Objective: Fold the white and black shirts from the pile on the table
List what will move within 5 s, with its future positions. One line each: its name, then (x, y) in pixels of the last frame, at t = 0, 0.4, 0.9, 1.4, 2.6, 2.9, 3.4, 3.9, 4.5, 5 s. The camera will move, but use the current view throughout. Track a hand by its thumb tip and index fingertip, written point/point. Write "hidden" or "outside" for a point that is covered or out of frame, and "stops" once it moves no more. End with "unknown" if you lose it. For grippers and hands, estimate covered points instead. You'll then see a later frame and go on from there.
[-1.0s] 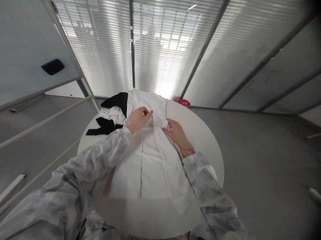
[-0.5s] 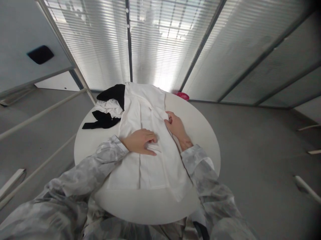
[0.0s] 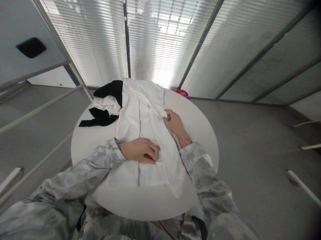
left hand: (156, 165)/(154, 165) (156, 171)/(155, 171) (161, 141)/(155, 143) (155, 139)/(150, 139) (169, 182)/(165, 173) (170, 181)/(173, 186) (163, 146)/(158, 141) (159, 161)/(162, 140) (152, 138)/(151, 134) (181, 186)/(180, 174)
right hand: (165, 118)/(164, 111) (165, 118)/(163, 112) (165, 118)/(163, 112) (165, 118)/(164, 112) (165, 118)/(163, 112) (165, 118)/(163, 112) (168, 116)/(166, 112) (170, 115)/(170, 111) (170, 117)/(171, 111) (170, 118)/(169, 113)

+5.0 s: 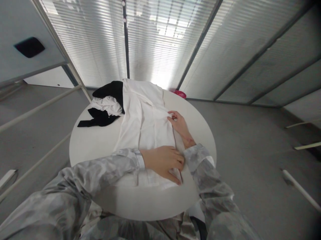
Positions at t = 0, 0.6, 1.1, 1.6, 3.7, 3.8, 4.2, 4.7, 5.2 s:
white shirt: (149, 129) (149, 129) (149, 125) (149, 130) (158, 130) (157, 136) (158, 138) stops
left hand: (179, 184)/(178, 173) (181, 192)/(177, 195) (160, 146)/(165, 137) (133, 105)/(130, 108) (152, 83)/(150, 82) (151, 91)/(147, 89) (146, 109)/(142, 107) (141, 124)/(132, 126) (136, 127)/(129, 124)

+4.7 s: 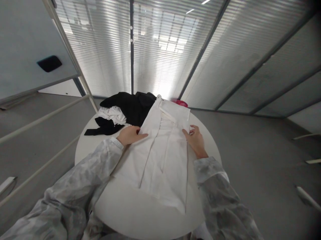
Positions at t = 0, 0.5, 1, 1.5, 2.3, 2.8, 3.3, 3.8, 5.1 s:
white shirt: (160, 150) (160, 150) (159, 149) (159, 154) (157, 156) (158, 160) (158, 156) stops
left hand: (146, 134)/(138, 136) (142, 137)/(135, 135) (149, 158)/(144, 154) (151, 156)/(150, 156) (152, 173)/(157, 147) (159, 136)/(154, 137) (156, 135)/(154, 135) (154, 131)/(153, 130) (146, 128)/(142, 127)
right hand: (184, 130)/(190, 126) (185, 132)/(188, 128) (168, 143)/(169, 141) (165, 149)/(166, 150) (162, 168)/(159, 146) (170, 122)/(167, 120) (167, 116)/(166, 116) (159, 121)/(157, 116) (184, 130)/(189, 120)

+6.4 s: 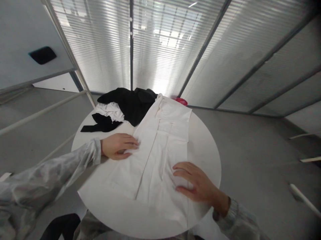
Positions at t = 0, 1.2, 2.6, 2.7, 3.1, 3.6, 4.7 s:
white shirt: (158, 153) (165, 148) (165, 157) (164, 157) (167, 156) (162, 146) (162, 152)
left hand: (129, 157)/(139, 152) (146, 134)/(145, 138) (142, 156)/(136, 154) (143, 154)/(140, 152) (146, 125)/(146, 125) (143, 122)/(137, 123) (145, 124)/(143, 122)
right hand: (177, 189)/(173, 176) (186, 150)/(181, 149) (191, 154)/(190, 152) (190, 154)/(188, 150) (194, 142)/(193, 138) (187, 133)/(192, 129) (183, 129)/(185, 129)

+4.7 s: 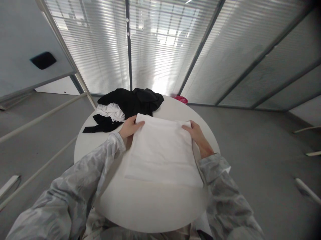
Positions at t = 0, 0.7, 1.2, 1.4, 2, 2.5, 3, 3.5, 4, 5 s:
left hand: (145, 123)/(143, 121) (137, 118)/(136, 119) (135, 117)/(134, 115) (134, 117)/(134, 114) (134, 117)/(131, 116) (138, 121)/(135, 121) (150, 136)/(153, 126) (148, 139)/(149, 126) (143, 165)/(156, 141) (133, 180)/(145, 176)
right hand: (183, 126)/(184, 126) (181, 125)/(183, 121) (182, 124)/(185, 119) (182, 123)/(185, 119) (185, 122)/(185, 125) (181, 125)/(184, 125) (167, 138)/(165, 126) (174, 139)/(177, 126) (171, 145)/(171, 129) (180, 184)/(169, 176)

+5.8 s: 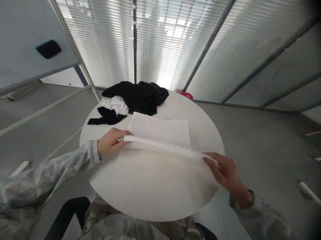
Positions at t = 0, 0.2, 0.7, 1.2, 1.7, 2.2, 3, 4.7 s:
white shirt: (162, 136) (170, 133) (155, 143) (158, 138) (160, 135) (160, 137) (162, 140) (163, 139)
left hand: (130, 142)/(134, 142) (135, 113)/(135, 120) (143, 112)/(138, 114) (141, 113)/(138, 113) (140, 112)/(139, 108) (149, 133)/(151, 126) (143, 138)/(147, 132) (145, 110)/(140, 113)
right hand: (203, 159)/(199, 158) (230, 128)/(224, 131) (180, 117)/(183, 116) (180, 120)/(186, 114) (184, 117)/(187, 114) (191, 141)/(190, 126) (191, 150)/(200, 157) (189, 119)/(191, 120)

